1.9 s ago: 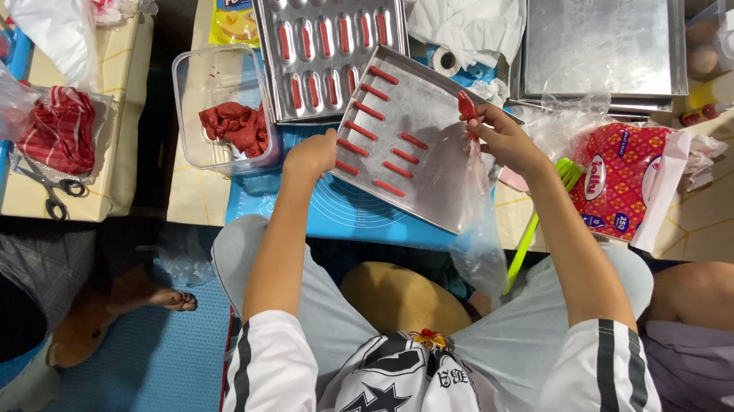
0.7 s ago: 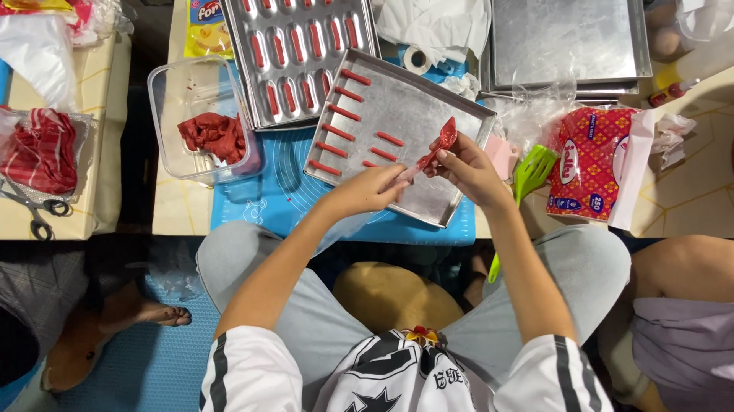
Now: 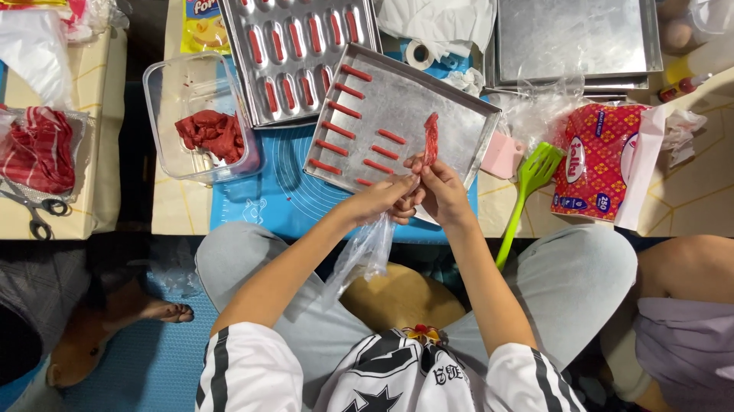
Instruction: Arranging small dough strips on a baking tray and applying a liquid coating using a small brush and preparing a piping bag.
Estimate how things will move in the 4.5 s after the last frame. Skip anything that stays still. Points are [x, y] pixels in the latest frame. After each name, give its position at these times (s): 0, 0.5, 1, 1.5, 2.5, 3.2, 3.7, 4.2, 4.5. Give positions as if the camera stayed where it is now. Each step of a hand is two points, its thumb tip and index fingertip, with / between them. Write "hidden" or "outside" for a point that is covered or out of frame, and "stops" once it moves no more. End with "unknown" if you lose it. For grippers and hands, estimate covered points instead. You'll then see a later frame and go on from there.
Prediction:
clear piping bag with red dough: [404, 195] [408, 195] [400, 200] [400, 199] [425, 188] [433, 186] [455, 180] [443, 177] [471, 185]
left hand: [417, 176]/[418, 202] [423, 181]/[421, 208] [408, 179]/[411, 215] [410, 176]/[413, 212] [424, 186]/[423, 214] [425, 192]/[424, 219] [326, 129]/[314, 115] [320, 130]/[312, 111] [309, 133]/[313, 114]
right hand: [426, 164]/[415, 167] [442, 157]/[429, 161] [437, 170]/[412, 159] [441, 163]/[432, 172] [471, 148]/[471, 158] [486, 142]/[487, 150] [468, 130]/[458, 124] [408, 123]/[426, 126] [398, 117]/[423, 119]

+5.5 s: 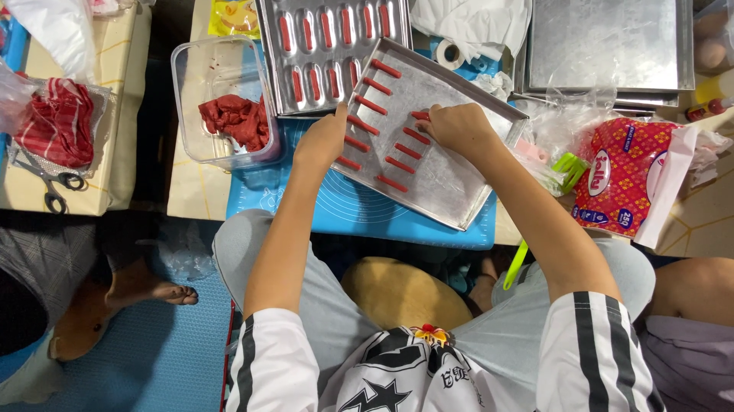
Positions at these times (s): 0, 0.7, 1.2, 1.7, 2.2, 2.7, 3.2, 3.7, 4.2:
clear piping bag with red dough: [522, 160] [523, 161] [525, 162] [528, 163] [531, 165] [534, 164] [540, 150] [538, 136] [531, 146]
right hand: [418, 121]/[444, 122] [419, 124]/[445, 123] [424, 123]/[447, 124] [429, 126]/[450, 128] [433, 130]/[454, 131] [437, 132]/[459, 134] [449, 133]/[466, 135] [465, 111]/[465, 108] [438, 111]/[455, 107]

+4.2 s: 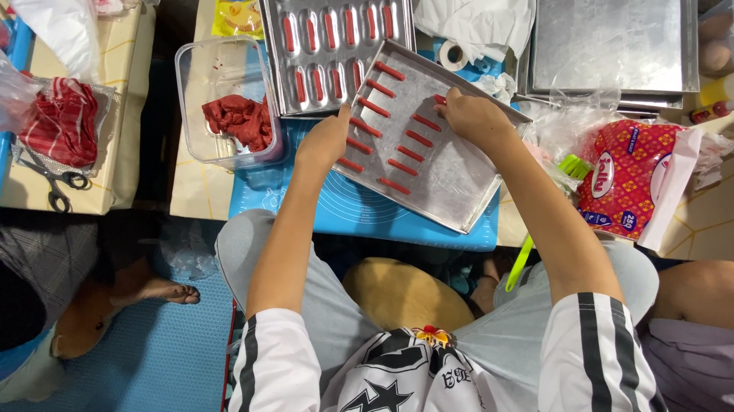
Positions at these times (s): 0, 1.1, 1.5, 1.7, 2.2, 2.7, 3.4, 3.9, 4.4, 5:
flat metal baking tray: [428, 135] [428, 135] [427, 134] [427, 135] [428, 133] [427, 134] [427, 134] [421, 133] [408, 72] [382, 46]
clear piping bag with red dough: [534, 149] [531, 153] [532, 154] [532, 155] [537, 155] [541, 157] [545, 158] [556, 186] [560, 143] [582, 119]
left hand: [329, 138]/[343, 107] [330, 138]/[344, 106] [330, 137]/[344, 106] [331, 137]/[343, 105] [330, 138]/[344, 105] [328, 137]/[343, 105] [329, 136]/[343, 105] [347, 118]/[347, 111] [280, 68]/[286, 46] [248, 65]/[259, 39]
right hand: [442, 113]/[459, 110] [426, 106]/[447, 110] [428, 107]/[448, 112] [430, 108]/[450, 113] [436, 110]/[453, 115] [442, 113]/[458, 120] [448, 115]/[462, 124] [480, 106]/[491, 115] [566, 62]/[580, 39] [543, 111]/[542, 109]

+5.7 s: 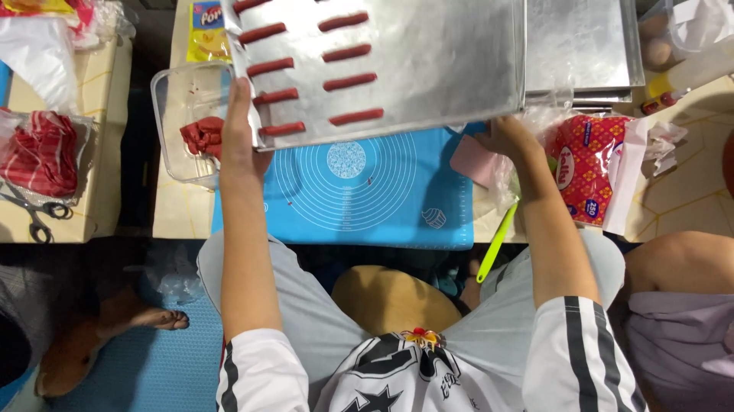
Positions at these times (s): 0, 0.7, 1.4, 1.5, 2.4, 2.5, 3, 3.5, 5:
flat metal baking tray: [378, 63] [441, 130] [406, 121] [403, 118] [407, 146] [407, 145] [413, 140] [418, 142] [417, 148]
small blue silicone spatula: hidden [558, 79] [544, 146] [542, 143] [514, 153] [478, 161] [478, 142] [474, 134] [489, 126]
left hand: [242, 83]/[252, 65] [320, 116]/[327, 100] [264, 113]/[302, 105] [309, 144]/[341, 143] [350, 177]/[370, 172] [350, 178]/[370, 172] [357, 186]/[374, 176] [358, 189]/[376, 180] [360, 191]/[375, 181]
right hand: [482, 137]/[486, 125] [548, 143]/[529, 113] [522, 164]/[529, 133] [523, 156]/[528, 133] [520, 177]/[503, 157] [495, 185]/[488, 183] [498, 176]/[484, 134] [495, 173]/[483, 124] [504, 162]/[499, 114]

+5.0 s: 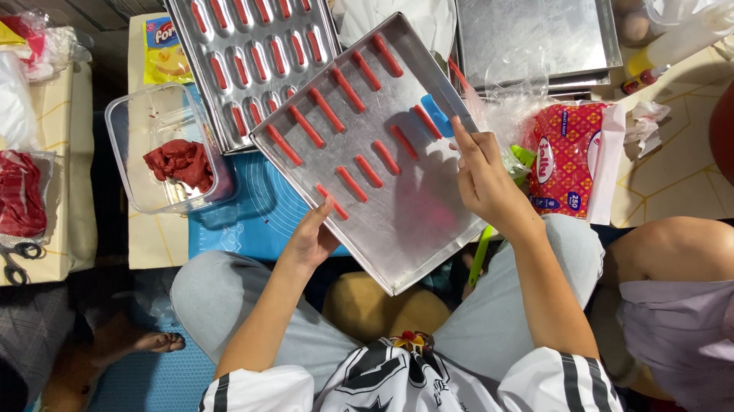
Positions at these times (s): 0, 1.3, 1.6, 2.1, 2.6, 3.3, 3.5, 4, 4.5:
flat metal baking tray: [381, 153] [376, 156] [369, 149] [337, 149] [356, 170] stops
small blue silicone spatula: [445, 128] [449, 122] [440, 130] [475, 152] [469, 172] [453, 163] [453, 163] [452, 163] [455, 158]
red dough strip: [427, 121] [425, 119] [425, 119] [425, 119] [425, 119] [419, 169] [418, 170] [417, 172] [398, 141]
left hand: [327, 203]/[343, 190] [314, 198]/[338, 187] [314, 196]/[335, 184] [258, 167]/[277, 157] [284, 175]/[298, 169] [287, 178]/[305, 174] [286, 178]/[304, 173] [286, 177]/[305, 174] [281, 176]/[299, 170]
right hand: [466, 163]/[452, 116] [466, 155]/[449, 117] [459, 161]/[442, 128] [489, 170]/[470, 155] [460, 183]/[460, 162] [453, 172]/[444, 163] [452, 171]/[445, 162] [452, 171]/[444, 160] [457, 173]/[446, 162]

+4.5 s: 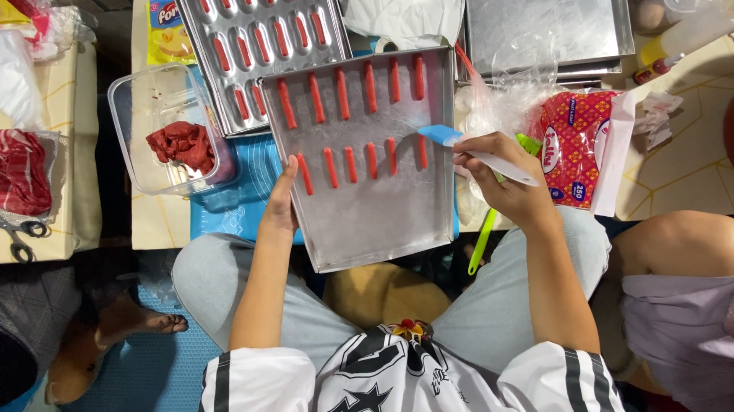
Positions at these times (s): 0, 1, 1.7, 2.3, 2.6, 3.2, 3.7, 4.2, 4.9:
flat metal baking tray: [364, 158] [348, 146] [356, 151] [358, 143] [355, 137] [364, 137] stops
small blue silicone spatula: [463, 145] [449, 161] [444, 166] [405, 157] [404, 144] [388, 146] [398, 135] stops
red dough strip: [392, 156] [392, 156] [392, 156] [392, 156] [392, 156] [378, 117] [378, 116] [388, 118] [390, 116]
right hand: [465, 161]/[453, 150] [448, 170]/[442, 165] [447, 184]/[440, 180] [433, 187]/[415, 174] [440, 182]/[416, 154] [434, 176]/[410, 160] [433, 180]/[412, 145] stops

